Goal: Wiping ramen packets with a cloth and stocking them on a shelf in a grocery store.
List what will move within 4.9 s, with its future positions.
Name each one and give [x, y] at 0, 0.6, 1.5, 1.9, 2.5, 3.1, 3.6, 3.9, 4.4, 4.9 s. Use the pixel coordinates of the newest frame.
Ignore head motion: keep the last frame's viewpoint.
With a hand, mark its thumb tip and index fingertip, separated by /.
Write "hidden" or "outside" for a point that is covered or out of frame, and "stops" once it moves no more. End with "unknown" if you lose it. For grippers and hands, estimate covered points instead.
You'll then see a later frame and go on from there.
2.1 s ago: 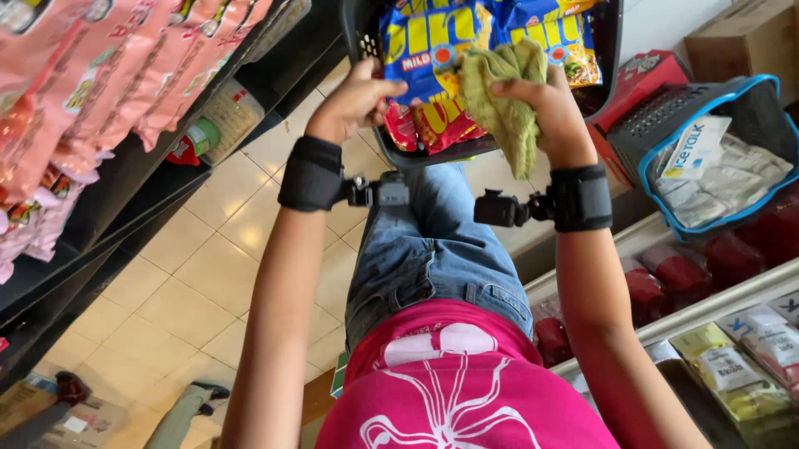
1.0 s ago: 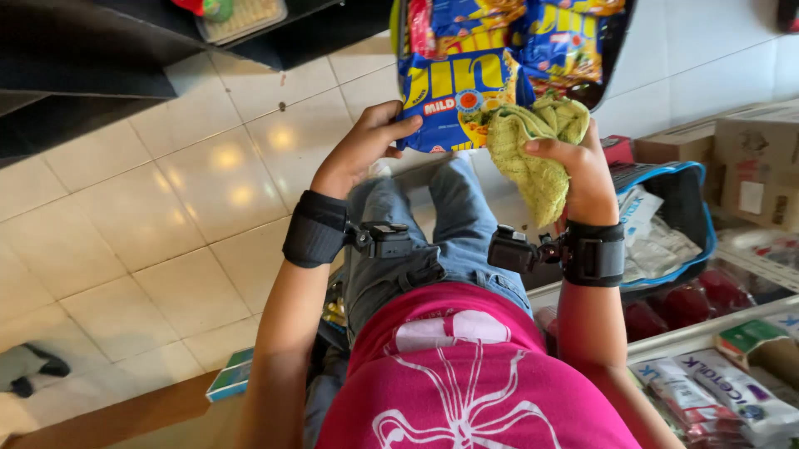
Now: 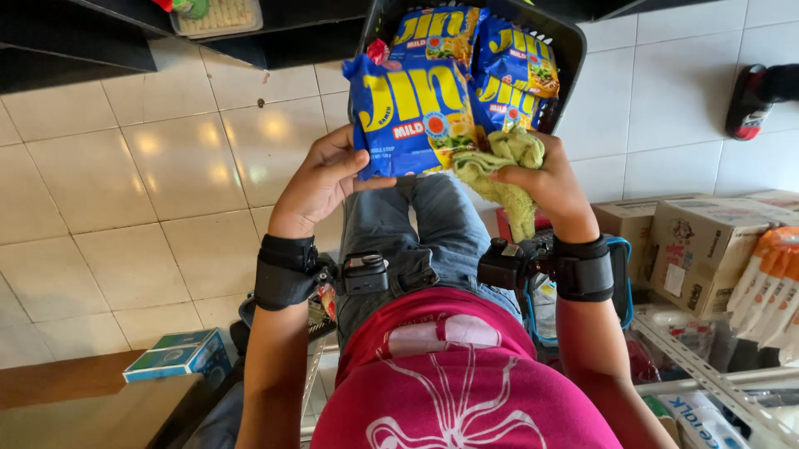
green cloth: [502, 172] [403, 106] [429, 55] [405, 105] [407, 111] [389, 95] [504, 38] [532, 51] [573, 71] [553, 75]
blue Jin ramen packet: [412, 118] [431, 44] [423, 116] [398, 76] [394, 77] [397, 25] [409, 80] [415, 92] [423, 101] [420, 121]
left hand: [367, 155]/[382, 141] [423, 155]/[424, 130] [426, 187]/[429, 171] [403, 176]/[406, 155] [398, 177]/[394, 171] [382, 139]/[381, 129] [368, 167]/[388, 128] [351, 162]/[371, 129] [333, 130]/[344, 111] [337, 112]/[327, 121]
right hand: [498, 179]/[499, 143] [413, 139]/[419, 89] [435, 89]/[427, 44] [417, 145]/[392, 107] [411, 145]/[394, 105] [390, 138]/[373, 81] [495, 24]/outside [502, 54]/outside [536, 78]/[548, 14] [522, 76]/[528, 22]

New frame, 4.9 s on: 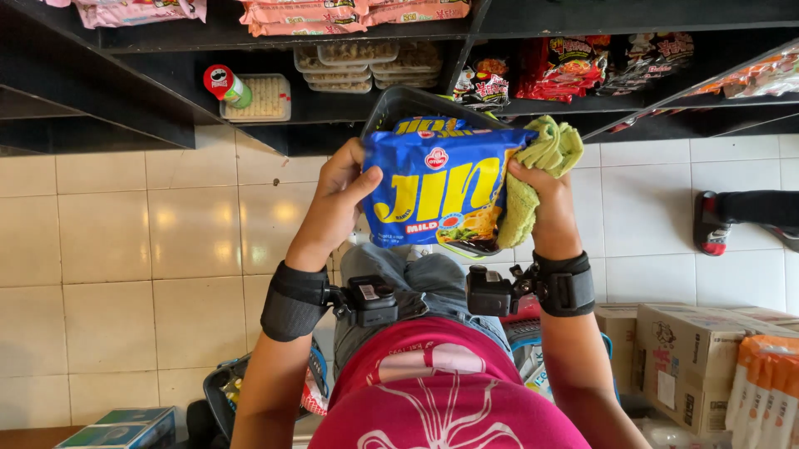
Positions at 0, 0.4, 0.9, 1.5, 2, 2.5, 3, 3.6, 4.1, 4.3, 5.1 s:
green cloth: [537, 168] [544, 158] [464, 155] [500, 201] [526, 186] [422, 211] [460, 167] [481, 130] [462, 143] [482, 127] [463, 169]
blue Jin ramen packet: [439, 187] [434, 179] [416, 189] [413, 180] [438, 154] [429, 141] [423, 152] [428, 175] [421, 169] [426, 168] [433, 136]
left hand: [382, 171]/[371, 177] [381, 159]/[371, 170] [395, 173]/[395, 175] [346, 154]/[351, 165] [353, 163]/[354, 157] [415, 160]/[409, 143] [406, 164]/[416, 162] [411, 187]/[428, 175] [402, 175]/[414, 186] [405, 176]/[403, 200] [436, 154]/[431, 147]
right hand: [515, 166]/[520, 134] [519, 148]/[536, 130] [451, 155]/[460, 123] [478, 203]/[484, 156] [493, 192]/[504, 149] [423, 225]/[425, 199] [447, 179]/[457, 144] [470, 130]/[493, 102] [451, 150]/[468, 114] [468, 139]/[491, 110] [432, 192]/[453, 146]

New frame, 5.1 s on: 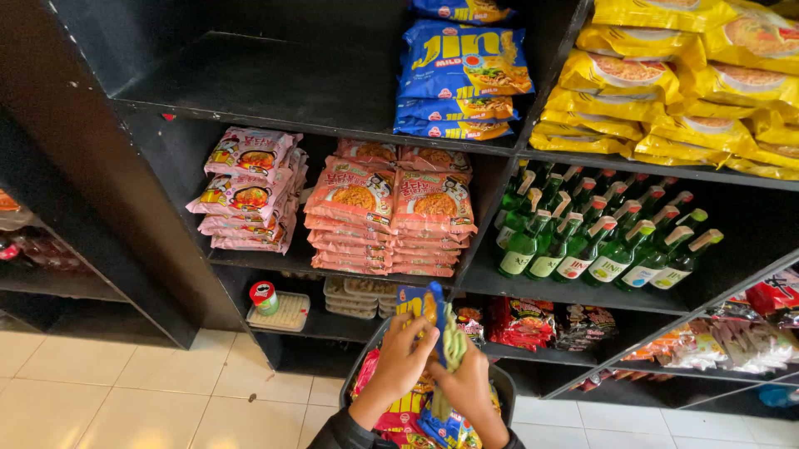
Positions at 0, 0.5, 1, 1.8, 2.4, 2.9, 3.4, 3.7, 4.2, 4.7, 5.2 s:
green cloth: [451, 349] [500, 326] [560, 132] [511, 48] [514, 88] [516, 86] [539, 208] [556, 296] [527, 397] [514, 397] [511, 407]
blue Jin ramen packet: [431, 322] [458, 264] [468, 85] [467, 57] [463, 80] [467, 93] hidden hidden hidden hidden hidden
left hand: [432, 333]/[429, 330] [396, 283]/[404, 291] [400, 110]/[410, 116] [439, 59]/[426, 30] [474, 80]/[485, 63] [480, 83]/[481, 70] unknown
right hand: [427, 364]/[444, 332] [498, 293]/[509, 258] [515, 131]/[534, 108] [527, 48]/[524, 30] [497, 75]/[506, 64] [506, 74]/[516, 67] unknown

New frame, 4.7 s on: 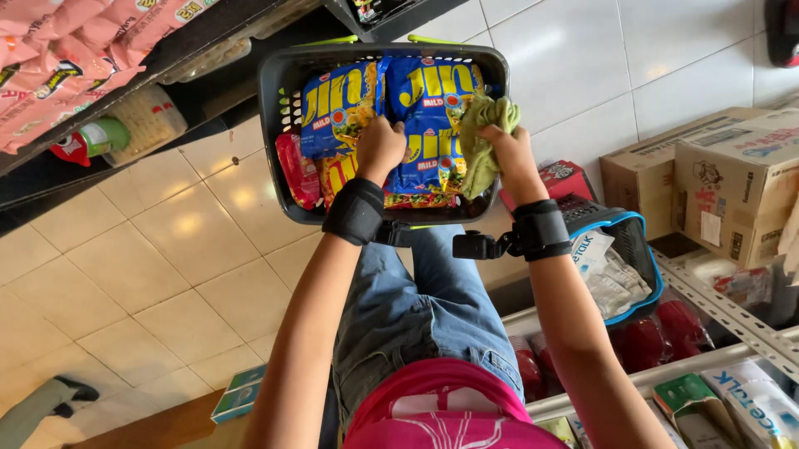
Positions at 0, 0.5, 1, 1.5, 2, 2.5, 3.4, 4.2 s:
green cloth: [484, 140] [484, 153] [473, 207] [474, 204] [488, 152] [314, 232] [365, 150] [440, 142]
blue Jin ramen packet: [434, 92] [432, 113] [426, 161] [420, 163] [388, 162] [331, 133] [350, 181] [331, 182]
left hand: [401, 121]/[396, 135] [410, 149]/[409, 159] [386, 206]/[380, 210] [394, 192]/[395, 181] [359, 197]/[367, 173] [303, 204]/[310, 159] [327, 228]/[339, 184] [252, 240]/[269, 197]
right hand: [487, 129]/[484, 121] [479, 145]/[487, 126] [467, 203]/[465, 188] [469, 199]/[470, 186] [488, 153]/[488, 130] [317, 241]/[291, 208] [351, 156]/[340, 114] [418, 133]/[424, 82]

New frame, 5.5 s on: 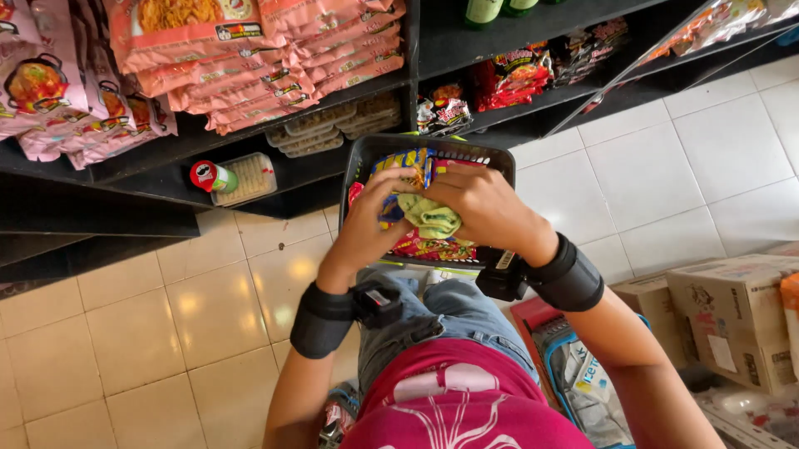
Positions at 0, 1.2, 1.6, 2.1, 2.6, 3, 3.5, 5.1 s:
green cloth: [428, 215] [413, 189] [454, 177] [479, 167] [478, 195] [485, 194] [406, 249] [438, 170]
blue Jin ramen packet: [402, 210] [422, 220] [414, 216] [416, 211] [414, 225] [418, 225] [406, 186] [396, 205]
left hand: [418, 224]/[414, 191] [389, 194]/[399, 180] [391, 190]/[409, 180] [385, 193]/[402, 189] [372, 194]/[389, 190] [363, 194]/[388, 186] [369, 177]/[400, 171] [369, 200]/[393, 187]
right hand: [440, 225]/[429, 196] [404, 200]/[404, 163] [447, 182]/[449, 146] [472, 164]/[478, 144] [455, 205]/[450, 169] [463, 197]/[463, 167] [405, 251]/[412, 235] [437, 197]/[430, 159]

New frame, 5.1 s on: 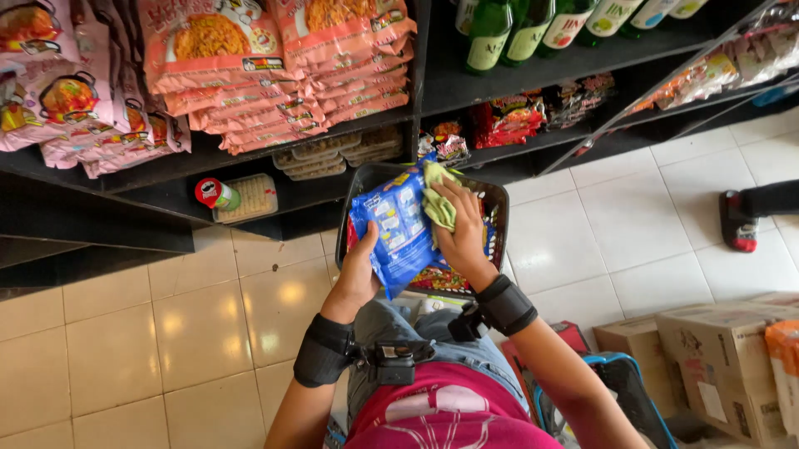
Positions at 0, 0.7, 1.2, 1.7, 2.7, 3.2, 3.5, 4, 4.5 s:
green cloth: [438, 197] hidden hidden hidden hidden hidden hidden [367, 257] [367, 257]
blue Jin ramen packet: [397, 228] [412, 191] [389, 106] hidden outside outside outside hidden hidden
left hand: [372, 221]/[395, 211] [442, 246]/[409, 179] [344, 229]/[355, 112] unknown

